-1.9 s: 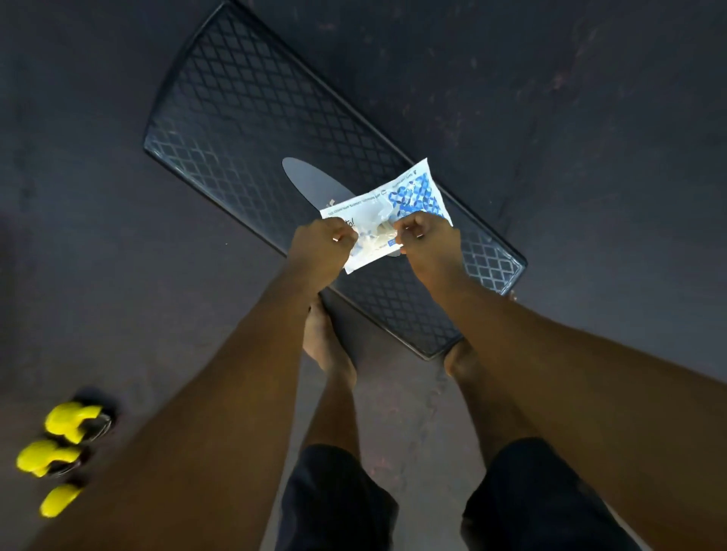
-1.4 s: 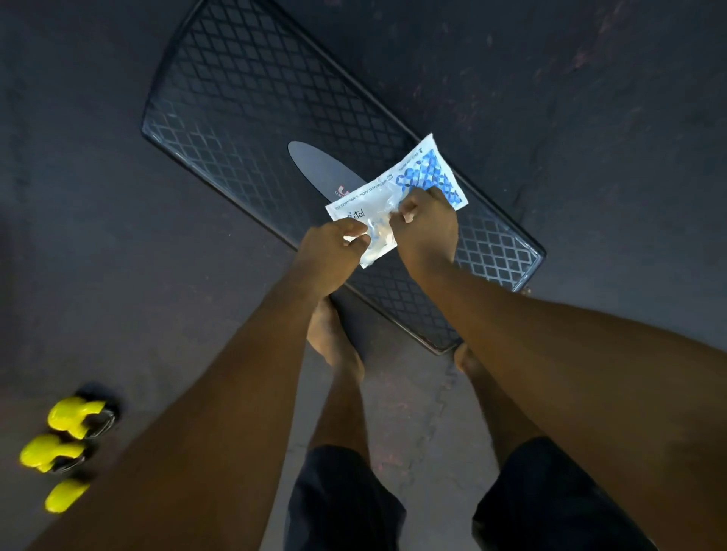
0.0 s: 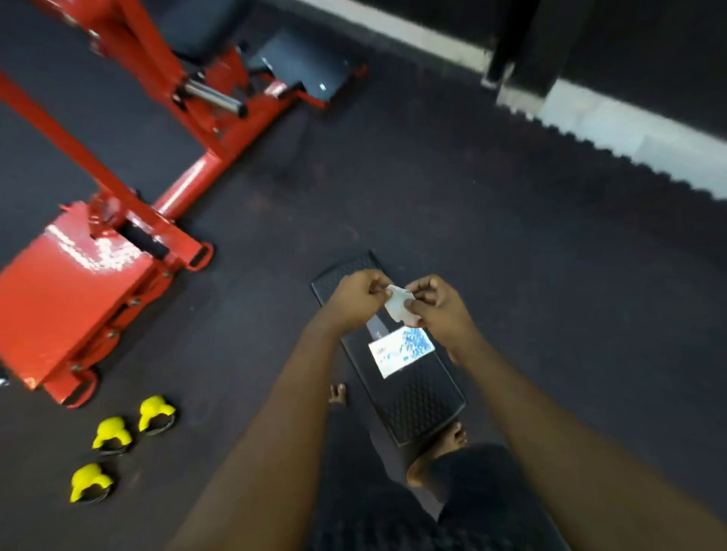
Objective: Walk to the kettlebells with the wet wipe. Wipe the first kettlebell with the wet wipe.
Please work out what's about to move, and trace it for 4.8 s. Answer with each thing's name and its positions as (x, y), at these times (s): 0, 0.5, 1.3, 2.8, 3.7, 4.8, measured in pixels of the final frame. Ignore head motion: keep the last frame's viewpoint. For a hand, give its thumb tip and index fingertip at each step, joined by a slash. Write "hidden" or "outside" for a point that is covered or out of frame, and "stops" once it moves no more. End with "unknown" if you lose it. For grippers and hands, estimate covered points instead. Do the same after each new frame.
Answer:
white wet wipe: (400, 304) (246, 292) outside outside (101, 442) (65, 380)
left hand: (386, 293)/(391, 291) (207, 282)/(211, 284) outside outside (113, 442)/(114, 440) (73, 371)/(72, 367)
right hand: (408, 304)/(409, 294) (249, 279)/(248, 281) outside outside (100, 446)/(102, 444) (67, 383)/(66, 387)

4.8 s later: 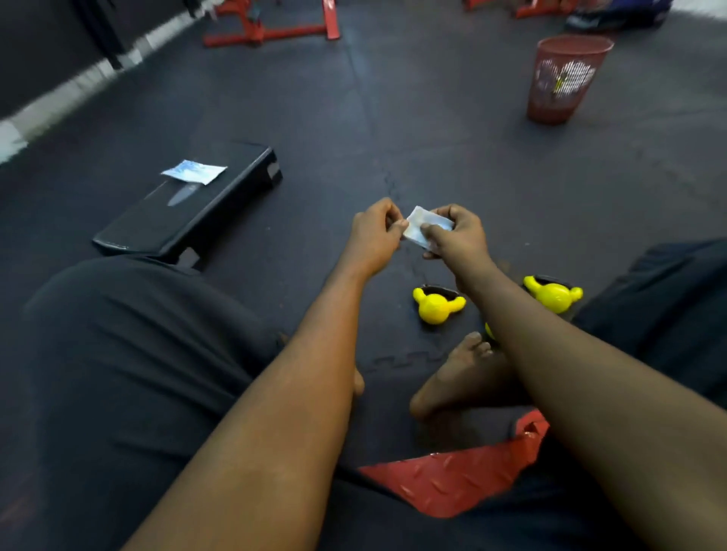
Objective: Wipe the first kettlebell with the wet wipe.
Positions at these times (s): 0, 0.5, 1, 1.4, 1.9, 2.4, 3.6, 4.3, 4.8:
white wet wipe: (425, 227) (442, 262) (453, 284) (440, 275) (343, 267) (321, 292) (315, 301) (326, 317) (319, 318)
yellow kettlebell with black handle: (436, 304) (436, 304) (435, 305) (420, 300) (321, 293) (304, 321) (303, 324) (302, 327) (299, 328)
left hand: (402, 223)/(399, 226) (403, 264)/(401, 270) (422, 285)/(410, 292) (407, 281)/(398, 287) (302, 281)/(296, 286) (284, 322)/(286, 307) (281, 301)/(288, 310) (283, 306)/(292, 318) (268, 309)/(274, 318)
right hand: (427, 227)/(429, 221) (442, 260)/(446, 258) (457, 282)/(459, 281) (444, 274)/(444, 273) (345, 269)/(347, 267) (325, 294)/(327, 289) (320, 303)/(308, 300) (318, 311)/(308, 313) (318, 315)/(309, 313)

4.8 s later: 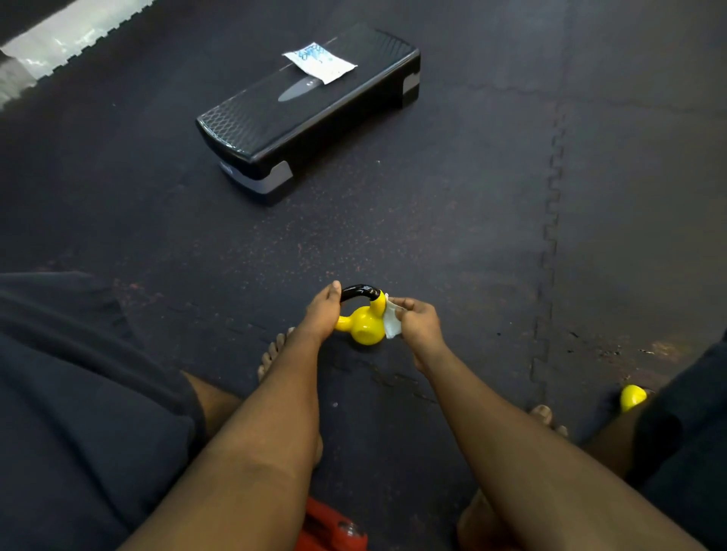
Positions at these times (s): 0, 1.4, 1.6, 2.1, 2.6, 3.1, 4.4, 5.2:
white wet wipe: (392, 318) (396, 314) (401, 304) (402, 318) (405, 316) (406, 297) (397, 318) (407, 326)
left hand: (338, 282)/(342, 290) (363, 284)/(371, 291) (365, 284)/(373, 292) (363, 288)/(373, 293) (367, 285)/(377, 292) (364, 284)/(375, 291) (358, 288)/(356, 300) (372, 286)/(360, 306)
right hand: (393, 315)/(383, 306) (404, 314)/(407, 296) (403, 309)/(405, 290) (395, 311)/(390, 304) (401, 314)/(402, 305) (404, 309)/(404, 294) (387, 311)/(388, 299) (387, 329)/(388, 311)

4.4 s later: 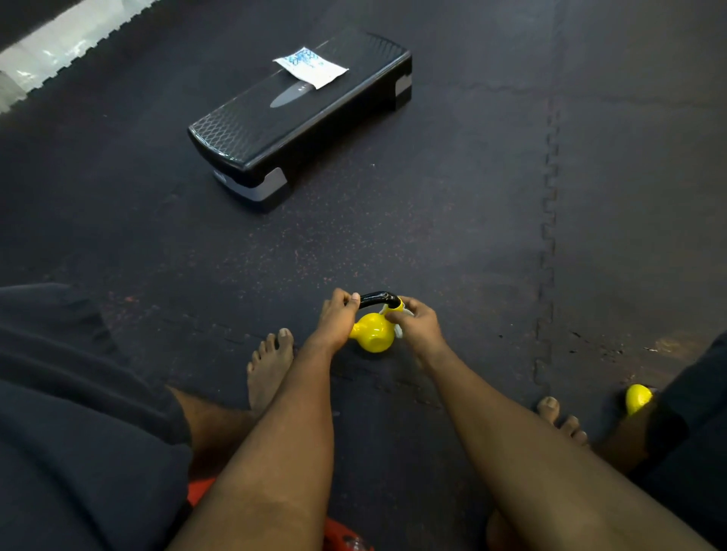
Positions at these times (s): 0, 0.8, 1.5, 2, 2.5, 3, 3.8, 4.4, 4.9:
white wet wipe: (396, 324) (407, 332) (414, 324) (406, 319) (402, 299) (407, 306) (414, 316) stops
yellow kettlebell with black handle: (374, 326) (375, 329) (380, 330) (381, 325) (381, 322) (388, 318) (384, 326) stops
left hand: (356, 295)/(355, 307) (371, 293)/(359, 313) (384, 293)/(368, 314) (372, 292)/(371, 312) (378, 288)/(377, 307) (379, 291)/(379, 299) (387, 291)/(383, 306) (378, 287)/(375, 301) (382, 290)/(377, 309)
right hand: (386, 318)/(387, 305) (387, 336)/(388, 317) (390, 339)/(400, 318) (403, 320)/(412, 306) (391, 300)/(398, 294) (388, 336)/(389, 307) (402, 335)/(401, 305) (411, 331)/(397, 315) (412, 337)/(398, 324)

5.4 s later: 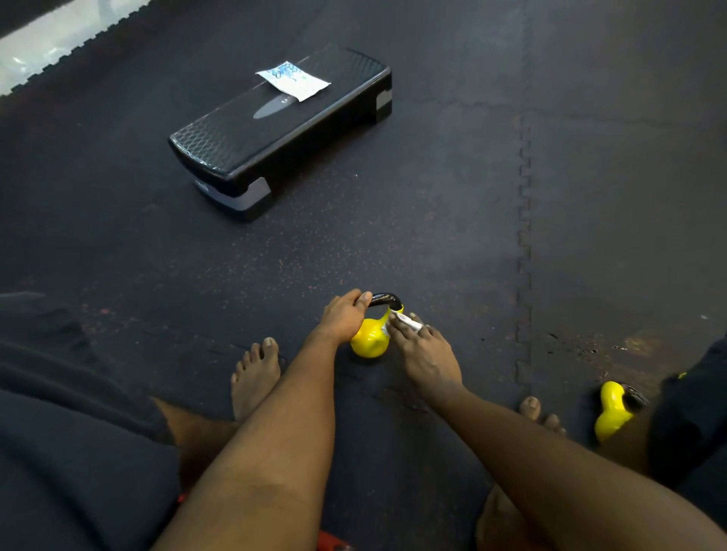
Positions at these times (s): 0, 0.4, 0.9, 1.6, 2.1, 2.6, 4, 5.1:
white wet wipe: (406, 322) (406, 333) (418, 335) (417, 319) (409, 294) (404, 297) (399, 302) (395, 307)
yellow kettlebell with black handle: (371, 331) (371, 332) (375, 332) (385, 325) (387, 320) (382, 320) (377, 319) (376, 318)
left hand: (366, 293)/(364, 309) (363, 296)/(362, 306) (347, 311)/(369, 303) (378, 308)/(377, 299) (375, 297)/(371, 307) (369, 296)/(367, 306) (362, 298)/(360, 310) (370, 299)/(368, 310)
right hand: (404, 346)/(393, 333) (410, 327)/(410, 334) (434, 335)/(425, 332) (426, 320)/(417, 315) (411, 304)/(407, 298) (405, 300)/(402, 297) (399, 304)/(394, 297) (397, 336)/(395, 302)

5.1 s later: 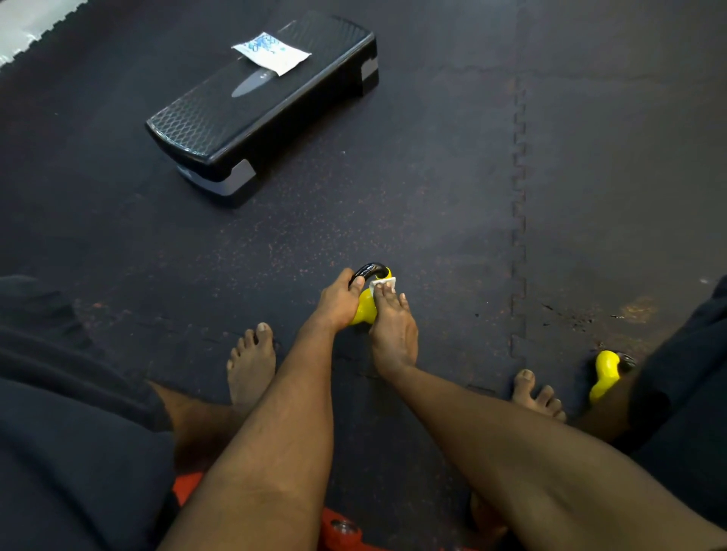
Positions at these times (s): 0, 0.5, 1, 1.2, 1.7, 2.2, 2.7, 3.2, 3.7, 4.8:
white wet wipe: (385, 286) (386, 295) (389, 286) (394, 292) (394, 290) (399, 297) (397, 296) (399, 298) (397, 294) (403, 299)
yellow kettlebell with black handle: (367, 299) (375, 300) (370, 304) (370, 307) (371, 308) (373, 310) (372, 310) (373, 310) (374, 307) (391, 298)
left hand: (360, 279)/(358, 290) (363, 280)/(363, 289) (348, 282)/(350, 295) (354, 286)/(354, 295) (357, 285)/(354, 295) (358, 292)/(356, 298) (357, 291)/(355, 298) (362, 289)/(358, 295) (364, 281)/(361, 290) (389, 267)/(393, 262)
right hand: (388, 315)/(385, 281) (394, 320)/(387, 292) (392, 288)/(381, 282) (396, 291)/(380, 289) (381, 305)/(385, 290) (379, 316)/(384, 299) (376, 314)/(381, 296) (376, 317)/(385, 299) (377, 310)/(382, 298) (416, 310)/(407, 292)

